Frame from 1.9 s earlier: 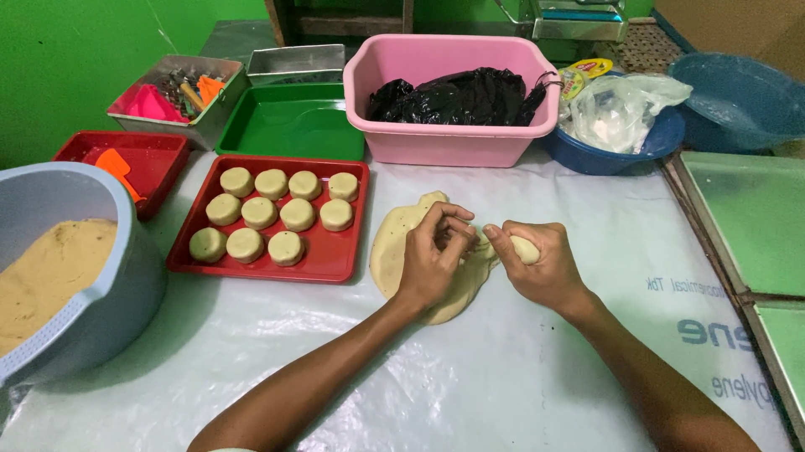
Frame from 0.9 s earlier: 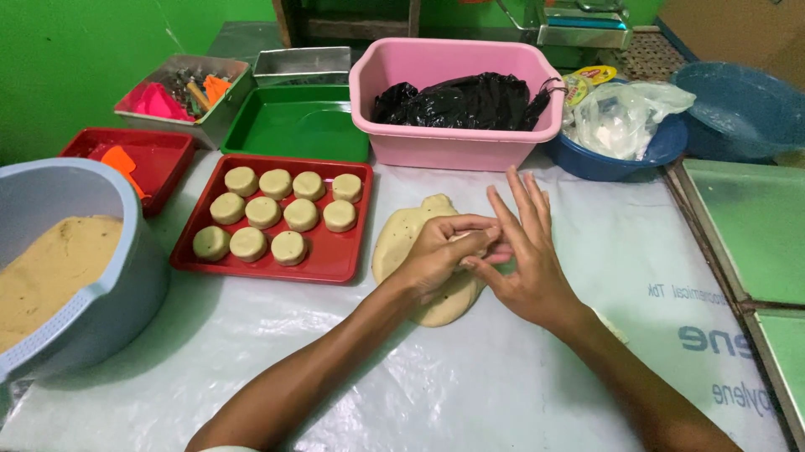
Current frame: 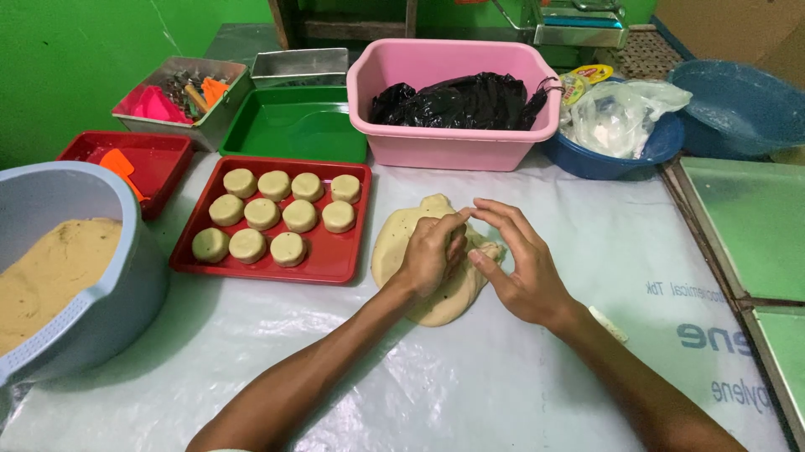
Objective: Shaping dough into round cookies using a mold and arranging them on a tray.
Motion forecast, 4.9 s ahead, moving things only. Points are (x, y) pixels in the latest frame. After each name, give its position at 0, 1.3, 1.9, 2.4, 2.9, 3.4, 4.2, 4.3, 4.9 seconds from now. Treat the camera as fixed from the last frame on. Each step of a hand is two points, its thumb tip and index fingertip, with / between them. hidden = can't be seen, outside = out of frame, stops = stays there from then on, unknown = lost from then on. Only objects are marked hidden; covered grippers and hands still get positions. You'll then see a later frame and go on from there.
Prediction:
small round piece of cookie dough: hidden (496, 209) (446, 254) (444, 253) (505, 266) (465, 255) (492, 270) (511, 275) (476, 264)
left hand: (462, 208)/(448, 257) (425, 179)/(436, 180) (410, 186)/(456, 167) (419, 221)/(420, 147) (529, 321)/(500, 204) (498, 258)/(441, 164) (528, 309)/(479, 198) (545, 348)/(509, 215) (490, 250)/(446, 179)
right hand: (470, 253)/(467, 213) (498, 180)/(478, 191) (426, 255)/(422, 208) (456, 242)/(453, 187) (550, 209)/(518, 154) (532, 224)/(475, 181) (560, 231)/(506, 161) (571, 213)/(510, 161) (511, 251)/(474, 177)

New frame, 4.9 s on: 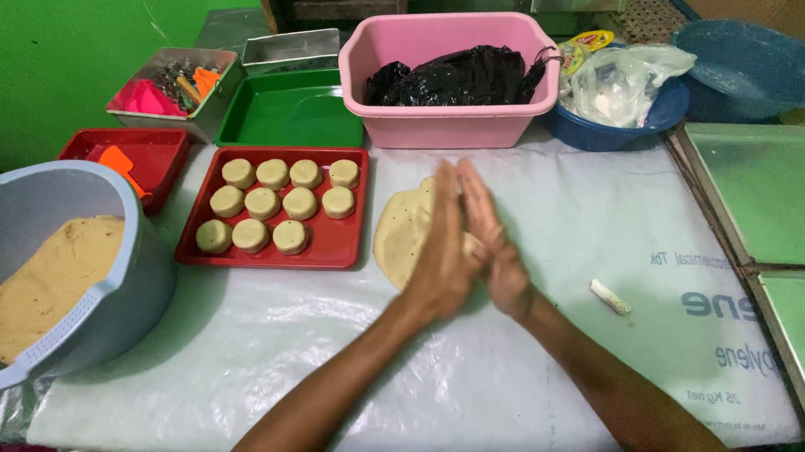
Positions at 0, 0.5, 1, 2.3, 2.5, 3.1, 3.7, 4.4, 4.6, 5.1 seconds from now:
small round piece of cookie dough: (472, 246) (494, 252) (515, 258) (441, 253) (493, 259) hidden hidden (443, 217) (449, 219) (456, 229)
left hand: (483, 232)/(439, 162) (459, 250)/(426, 152) (544, 308)/(512, 208) (426, 200)/(391, 147) (519, 280)/(478, 190) (417, 209)/(393, 153) (504, 308)/(476, 178) (421, 184)/(417, 188) (449, 206)/(442, 187) (462, 241)/(440, 185)
right hand: (504, 231)/(467, 158) (462, 241)/(445, 200) (571, 186)/(517, 136) (476, 258)/(433, 193) (558, 202)/(506, 140) (449, 261)/(427, 200) (496, 207)/(470, 166) (436, 241)/(445, 193) (433, 237)/(447, 201) (438, 243)/(441, 208)

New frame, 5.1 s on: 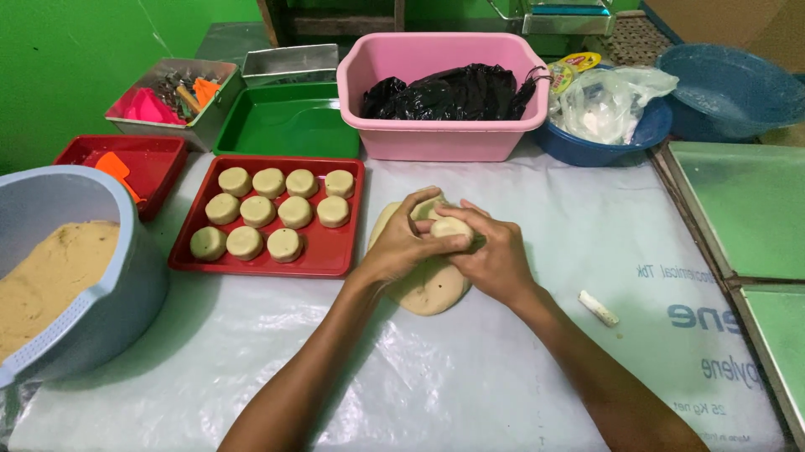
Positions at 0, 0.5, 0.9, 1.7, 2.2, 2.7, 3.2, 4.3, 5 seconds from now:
small round piece of cookie dough: (452, 232) (457, 237) (457, 232) (458, 247) (459, 236) (465, 234) (464, 235) (472, 240) (436, 232)
left hand: (458, 244)/(436, 189) (461, 247)/(442, 179) (467, 251)/(434, 175) (462, 233)/(437, 186) (470, 251)/(446, 179) (453, 223)/(431, 186) (472, 248)/(447, 194) (474, 259)/(448, 192) (463, 244)/(449, 189)
right hand: (434, 246)/(438, 211) (436, 250)/(430, 205) (437, 256)/(438, 203) (430, 258)/(435, 231) (433, 252)/(445, 221) (429, 255)/(442, 220) (438, 251)/(447, 228) (438, 247)/(451, 232) (437, 248)/(433, 214)

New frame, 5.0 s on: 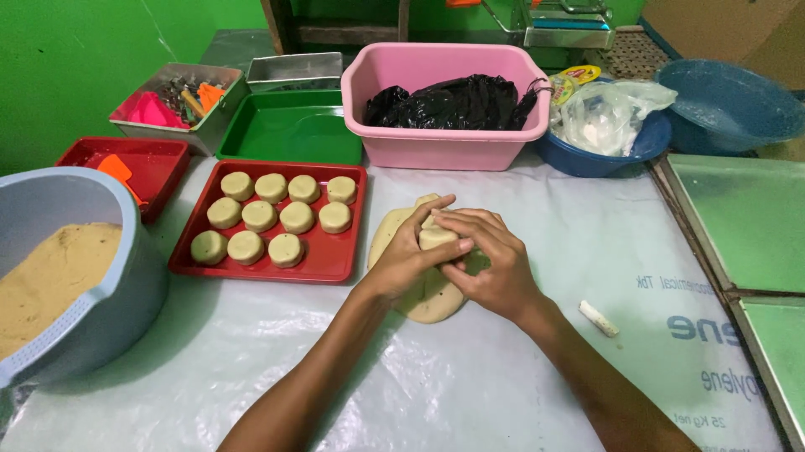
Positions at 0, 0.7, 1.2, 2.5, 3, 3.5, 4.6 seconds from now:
small round piece of cookie dough: (438, 240) (439, 243) (441, 247) (439, 246) (435, 238) (452, 241) (463, 250)
left hand: (464, 252)/(451, 197) (463, 264)/(447, 204) (465, 270)/(442, 205) (462, 267)/(438, 200) (456, 250)/(430, 200) (450, 224)/(422, 190) (470, 255)/(445, 194)
right hand: (439, 255)/(436, 221) (437, 259)/(427, 231) (442, 257)/(427, 238) (440, 264)/(426, 234) (434, 269)/(434, 215) (434, 251)/(454, 223) (437, 265)/(440, 231)

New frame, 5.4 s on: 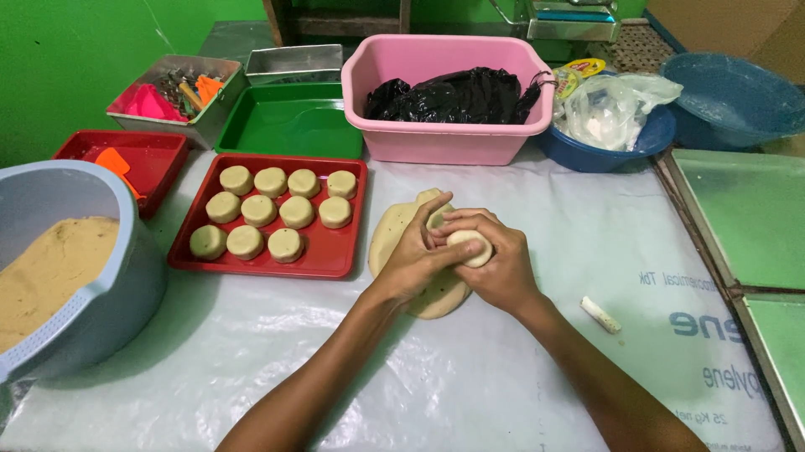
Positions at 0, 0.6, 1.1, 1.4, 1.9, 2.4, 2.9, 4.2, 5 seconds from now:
small round piece of cookie dough: (469, 249) (457, 236) (473, 246) (475, 246) (454, 227) (456, 239) (470, 248) (458, 241) (454, 239)
left hand: (471, 248)/(444, 193) (469, 244)/(437, 183) (480, 267)/(446, 192) (481, 262)/(449, 192) (462, 237)/(420, 181) (464, 235)/(433, 187) (481, 269)/(454, 198) (468, 248)/(427, 189) (465, 239)/(426, 183)
right hand: (437, 255)/(442, 234) (442, 259)/(442, 219) (444, 251)/(447, 236) (436, 254)/(445, 233) (452, 249)/(448, 204) (441, 254)/(446, 220) (442, 255)/(453, 240) (450, 261)/(440, 216) (453, 262)/(445, 194)

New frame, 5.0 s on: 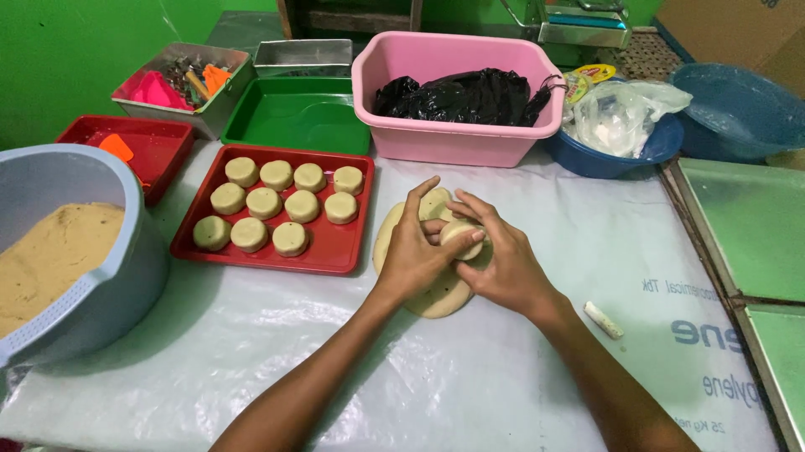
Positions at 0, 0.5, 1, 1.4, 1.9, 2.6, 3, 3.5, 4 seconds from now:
small round piece of cookie dough: (462, 239) (466, 239) (471, 237) (463, 234) (469, 243) (469, 240) (465, 236) (478, 215) (459, 198)
left hand: (474, 238)/(435, 181) (480, 253)/(440, 187) (484, 260)/(457, 197) (476, 242)/(459, 188) (480, 251)/(462, 190) (480, 249)/(459, 185) (464, 219)/(449, 191) (437, 197)/(450, 199) (446, 270)/(456, 261)
right hand: (460, 261)/(456, 193) (460, 259)/(453, 217) (461, 246)/(453, 218) (459, 263)/(453, 214) (454, 267)/(451, 223) (455, 261)/(450, 219) (452, 255)/(453, 207) (470, 226)/(481, 186) (445, 228)/(449, 172)

